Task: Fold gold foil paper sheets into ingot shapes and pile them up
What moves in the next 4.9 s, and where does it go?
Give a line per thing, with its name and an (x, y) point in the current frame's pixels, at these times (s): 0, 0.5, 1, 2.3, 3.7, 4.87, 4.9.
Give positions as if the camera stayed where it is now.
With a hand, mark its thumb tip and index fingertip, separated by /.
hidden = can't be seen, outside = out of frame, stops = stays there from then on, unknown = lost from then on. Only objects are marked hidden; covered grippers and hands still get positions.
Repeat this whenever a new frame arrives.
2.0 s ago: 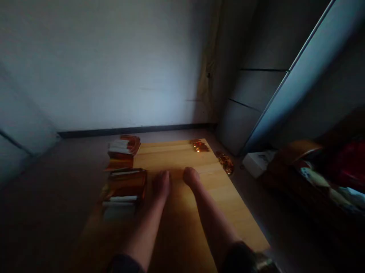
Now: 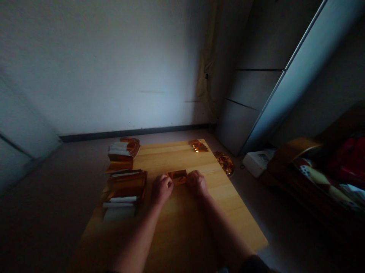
gold foil paper sheet: (179, 177) (178, 178) (178, 178) (178, 181) (179, 185) (176, 187) (176, 187)
left hand: (171, 183)/(171, 185) (171, 182)/(170, 171) (172, 182)/(170, 171) (170, 187)/(174, 185) (173, 189)/(173, 187) (171, 189)/(173, 185) (171, 188)/(173, 184)
right hand: (189, 179)/(188, 177) (188, 175)/(185, 173) (187, 176)/(183, 169) (184, 184)/(184, 185) (179, 181)/(177, 169) (179, 184)/(178, 183) (180, 185)/(178, 183)

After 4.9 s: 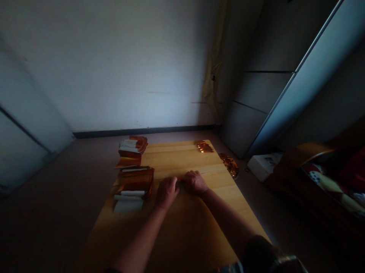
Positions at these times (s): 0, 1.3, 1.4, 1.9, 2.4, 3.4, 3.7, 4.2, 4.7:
left hand: (176, 186)/(177, 182) (179, 189)/(182, 184) (178, 188)/(182, 185) (177, 189)/(181, 185) (182, 192)/(181, 184) (180, 191)/(181, 188) (178, 192)/(182, 189) stops
right hand: (184, 183)/(182, 182) (189, 195)/(188, 186) (189, 194)/(188, 185) (183, 195)/(181, 183) (191, 193)/(190, 185) (189, 189)/(188, 189) (188, 185)/(188, 184) (187, 186)/(188, 184) (189, 184)/(188, 182)

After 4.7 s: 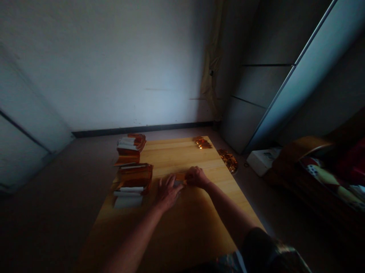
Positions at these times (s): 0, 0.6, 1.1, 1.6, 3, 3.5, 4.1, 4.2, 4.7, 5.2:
left hand: (178, 190)/(184, 186) (179, 185)/(180, 185) (177, 185)/(180, 184) (179, 189)/(182, 187) (181, 184)/(181, 187) (179, 184)/(182, 187) (181, 183)/(181, 186) (180, 184)/(182, 185) (181, 184)/(183, 184) (180, 189)/(184, 186)
right hand: (188, 180)/(187, 178) (188, 180)/(185, 181) (187, 186)/(187, 187) (188, 185)/(188, 187) (188, 182)/(185, 182) (189, 182)/(185, 181) (189, 182)/(185, 181) (189, 182)/(185, 181) (186, 182)/(184, 182) (187, 183)/(186, 184)

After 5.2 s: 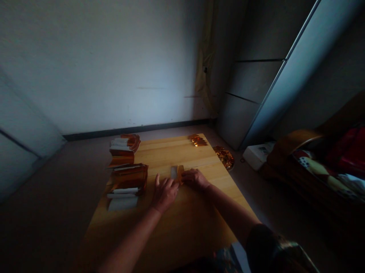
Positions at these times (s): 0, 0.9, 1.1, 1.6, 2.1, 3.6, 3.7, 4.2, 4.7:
left hand: (177, 187)/(180, 184) (177, 190)/(180, 187) (177, 189)/(180, 187) (177, 189)/(182, 183) (180, 190)/(181, 187) (179, 192)/(182, 184) (180, 192)/(181, 185) (173, 181)/(172, 182) (172, 180)/(173, 180)
right hand: (184, 181)/(182, 182) (181, 177)/(182, 176) (182, 175)/(180, 174) (182, 176)/(179, 173) (184, 177)/(182, 175) (181, 182)/(182, 176) (182, 180)/(182, 175) (178, 181)/(180, 180) (182, 181)/(184, 181)

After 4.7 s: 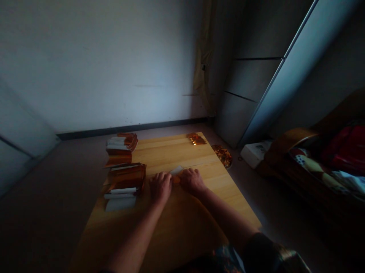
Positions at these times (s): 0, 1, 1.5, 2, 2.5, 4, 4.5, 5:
left hand: (170, 179)/(171, 179) (175, 182)/(174, 184) (177, 182)/(175, 184) (175, 181)/(175, 184) (175, 188)/(179, 184) (177, 189)/(181, 181) stops
right hand: (181, 180)/(182, 181) (185, 183)/(187, 183) (185, 181)/(187, 183) (184, 181)/(184, 180) (185, 178)/(185, 178) (187, 173)/(185, 173) (186, 176)/(185, 173) (184, 178)/(185, 173)

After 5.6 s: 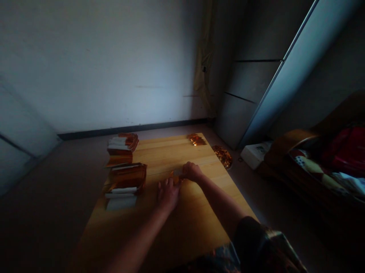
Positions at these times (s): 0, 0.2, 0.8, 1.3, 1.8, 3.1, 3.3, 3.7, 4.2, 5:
left hand: (178, 188)/(181, 181) (178, 189)/(181, 180) (173, 182)/(174, 183) (170, 183)/(172, 183) (171, 184)/(174, 174) (173, 185)/(174, 174) (172, 186)/(174, 174) (173, 185)/(174, 174) (173, 185)/(175, 178) (174, 183)/(174, 179)
right hand: (180, 178)/(184, 173) (180, 176)/(183, 172) (182, 185)/(180, 184) (181, 188)/(179, 185) (177, 186)/(176, 187) (176, 182)/(177, 182) (175, 182)/(177, 182) (175, 183)/(177, 181) (181, 178)/(180, 179) (178, 180)/(176, 181)

